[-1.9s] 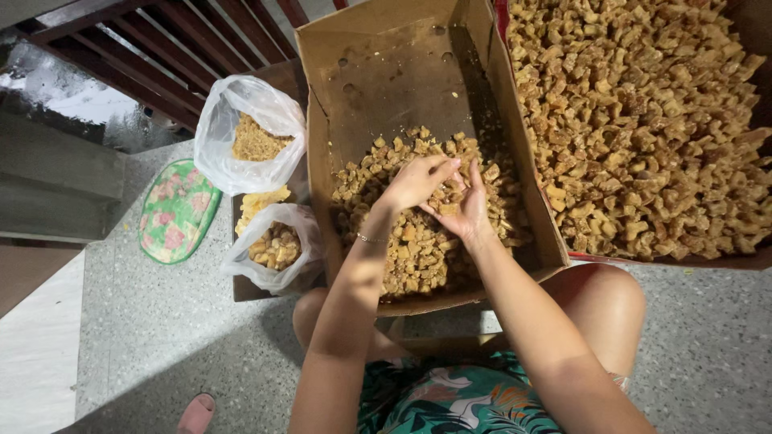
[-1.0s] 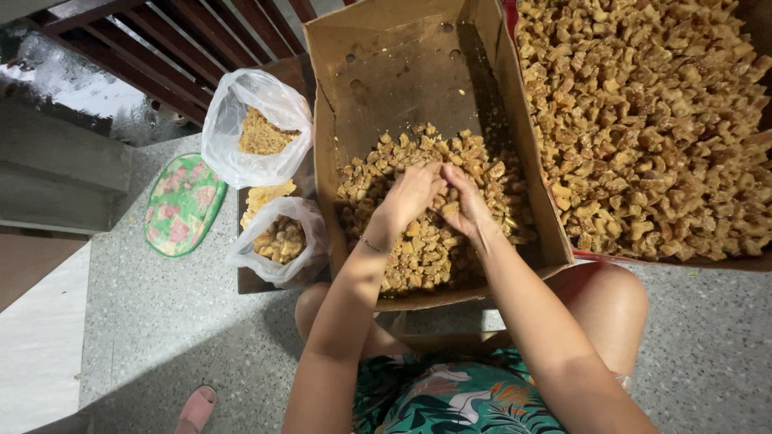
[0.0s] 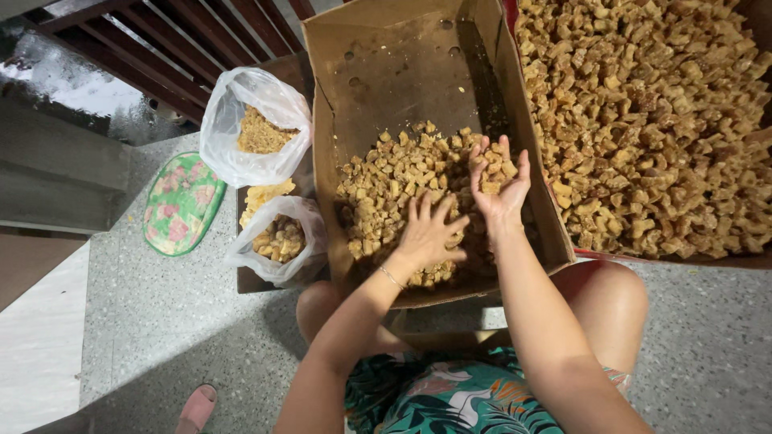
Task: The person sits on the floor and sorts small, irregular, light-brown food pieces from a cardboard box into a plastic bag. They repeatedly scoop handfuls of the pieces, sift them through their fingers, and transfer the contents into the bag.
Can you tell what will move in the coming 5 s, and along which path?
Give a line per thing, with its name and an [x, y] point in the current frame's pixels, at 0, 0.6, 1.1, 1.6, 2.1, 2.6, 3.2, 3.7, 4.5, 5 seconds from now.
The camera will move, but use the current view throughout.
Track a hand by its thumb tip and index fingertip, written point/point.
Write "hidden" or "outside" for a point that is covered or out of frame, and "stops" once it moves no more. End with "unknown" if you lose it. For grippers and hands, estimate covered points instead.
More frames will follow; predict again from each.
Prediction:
handful of light-brown food pieces: [496, 170] [476, 174] [466, 178] [464, 177] [461, 177] [473, 173] hidden hidden hidden hidden
left hand: [466, 250]/[465, 209] [435, 165]/[433, 160] [459, 148]/[461, 141] [441, 154]/[444, 144] [444, 149]/[446, 147] [414, 157]/[415, 142] [443, 214]/[449, 204] [439, 216]/[445, 208] [428, 212]/[431, 209] [270, 187]/[266, 186]
right hand: [525, 151]/[506, 139] [511, 153]/[482, 134] [495, 154]/[464, 140] [494, 153]/[465, 138] [491, 153]/[458, 140] [497, 144]/[477, 145] [712, 75]/[738, 82] [487, 149]/[487, 140] [496, 157]/[496, 150] [516, 168]/[517, 164]

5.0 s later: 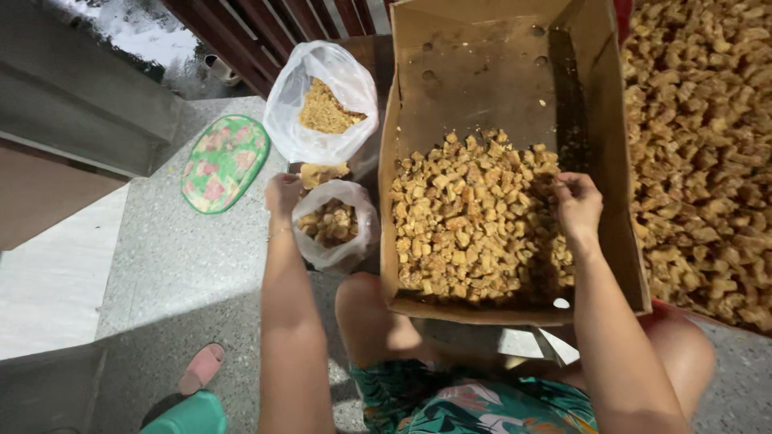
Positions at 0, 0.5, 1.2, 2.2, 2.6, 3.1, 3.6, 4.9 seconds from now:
left hand: [301, 174]/[296, 172] [415, 149]/[406, 124] [460, 204]/[457, 180] [488, 171]/[502, 146] [491, 162]/[505, 155] [503, 157]/[512, 147] [488, 172]/[489, 162] [458, 231]/[457, 205]
right hand: [556, 182]/[557, 179] [507, 161]/[520, 145] [478, 209]/[473, 184] [534, 167]/[489, 153] [537, 167]/[492, 156] [535, 166]/[493, 158] [534, 168]/[502, 147] [577, 121]/[577, 125]

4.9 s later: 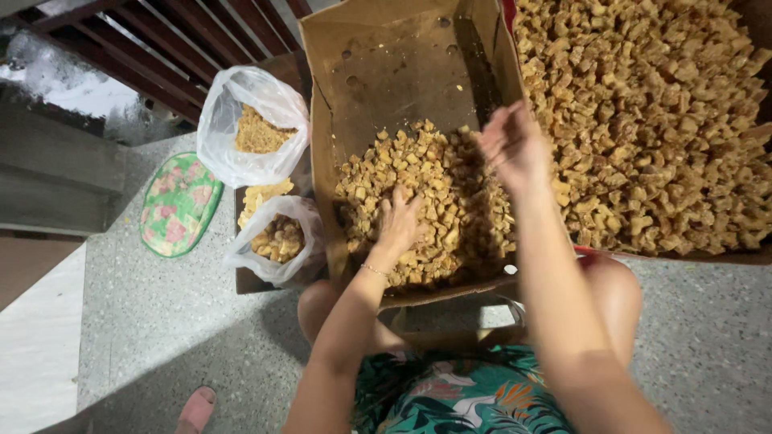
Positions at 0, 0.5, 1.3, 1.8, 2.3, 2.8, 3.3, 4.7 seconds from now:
handful of light-brown food pieces: hidden [451, 185] [462, 182] [454, 179] [465, 172] [461, 173] [456, 182] [454, 184]
left hand: [427, 229]/[423, 203] [454, 149]/[449, 152] [440, 179]/[445, 162] [433, 160]/[442, 153] [372, 169]/[353, 150] [394, 217]/[378, 192] [459, 153]/[462, 152] [444, 175]/[447, 156]
right hand: [520, 110]/[519, 113] [478, 154]/[440, 151] [497, 149]/[452, 140] [496, 153]/[445, 145] [494, 152]/[469, 143] [491, 152]/[464, 144] [493, 155]/[448, 154] [478, 157]/[443, 153]

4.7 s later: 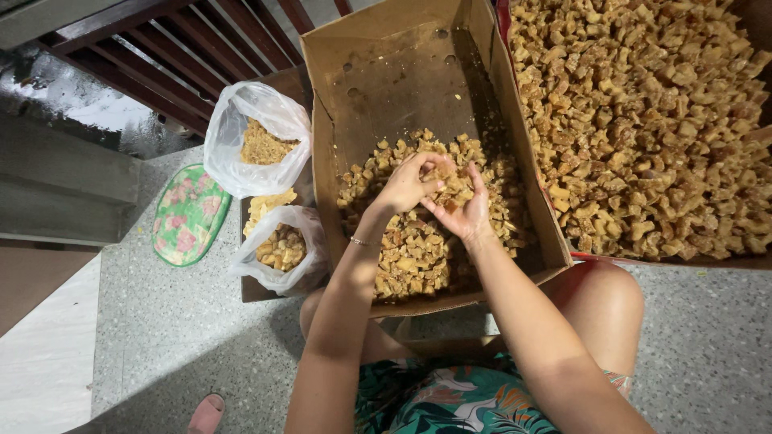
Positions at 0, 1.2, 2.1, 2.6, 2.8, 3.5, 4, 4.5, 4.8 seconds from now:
handful of light-brown food pieces: [451, 189] [458, 184] [460, 185] [458, 184] [463, 187] [585, 113] hidden hidden hidden
left hand: [440, 180]/[443, 161] [432, 149]/[441, 135] [418, 166]/[440, 160] [437, 167]/[443, 159] [461, 187]/[461, 160] [363, 197]/[363, 193] [452, 199]/[428, 165] [456, 250]/[443, 213] [439, 231]/[427, 202]
right hand: [474, 162]/[440, 159] [486, 170]/[459, 153] [486, 162]/[457, 152] [486, 163]/[452, 158] [484, 162]/[446, 160] [630, 77]/[595, 78] [537, 108]/[537, 97] [495, 160]/[494, 157] [497, 159]/[496, 156]

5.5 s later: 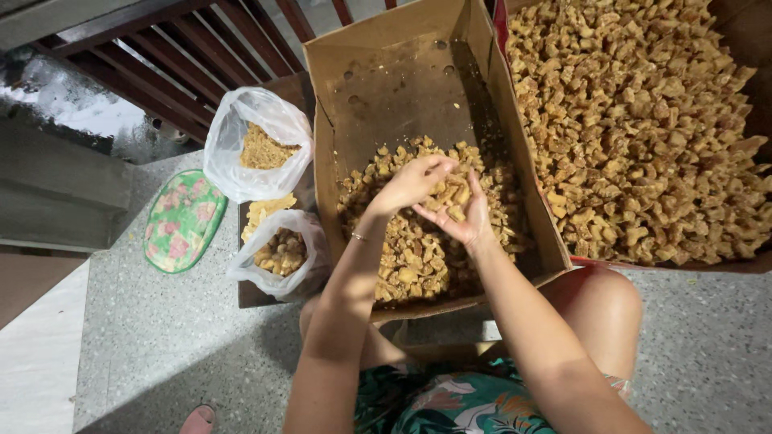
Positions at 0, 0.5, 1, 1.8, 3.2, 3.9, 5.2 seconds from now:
left hand: [446, 171]/[454, 166] [401, 276]/[396, 238] [425, 194]/[424, 182] [411, 180]/[432, 157] [372, 191]/[377, 190] [295, 175]/[277, 163] [422, 156]/[437, 179]
right hand: [471, 170]/[437, 167] [467, 171]/[448, 164] [468, 170]/[435, 165] [473, 172]/[444, 163] [475, 218]/[479, 186] [455, 260]/[456, 211] [475, 163]/[433, 165]

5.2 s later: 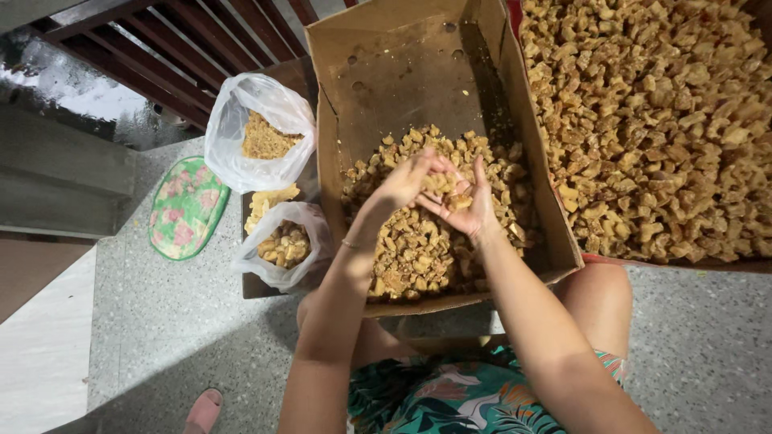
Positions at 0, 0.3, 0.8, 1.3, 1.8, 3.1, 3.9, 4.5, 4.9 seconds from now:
left hand: [430, 150]/[444, 173] [455, 150]/[449, 157] [442, 186]/[443, 169] [442, 167]/[450, 169] [442, 170]/[449, 167] [470, 214]/[449, 172] [446, 164]/[451, 155] [450, 188]/[465, 172] [451, 182]/[455, 181]
right hand: [484, 157]/[439, 158] [483, 161]/[438, 160] [473, 165]/[440, 153] [480, 163]/[437, 163] [487, 162]/[443, 158] [585, 109]/[599, 98] [482, 160]/[444, 163] [498, 160]/[449, 156] [496, 161]/[444, 158]

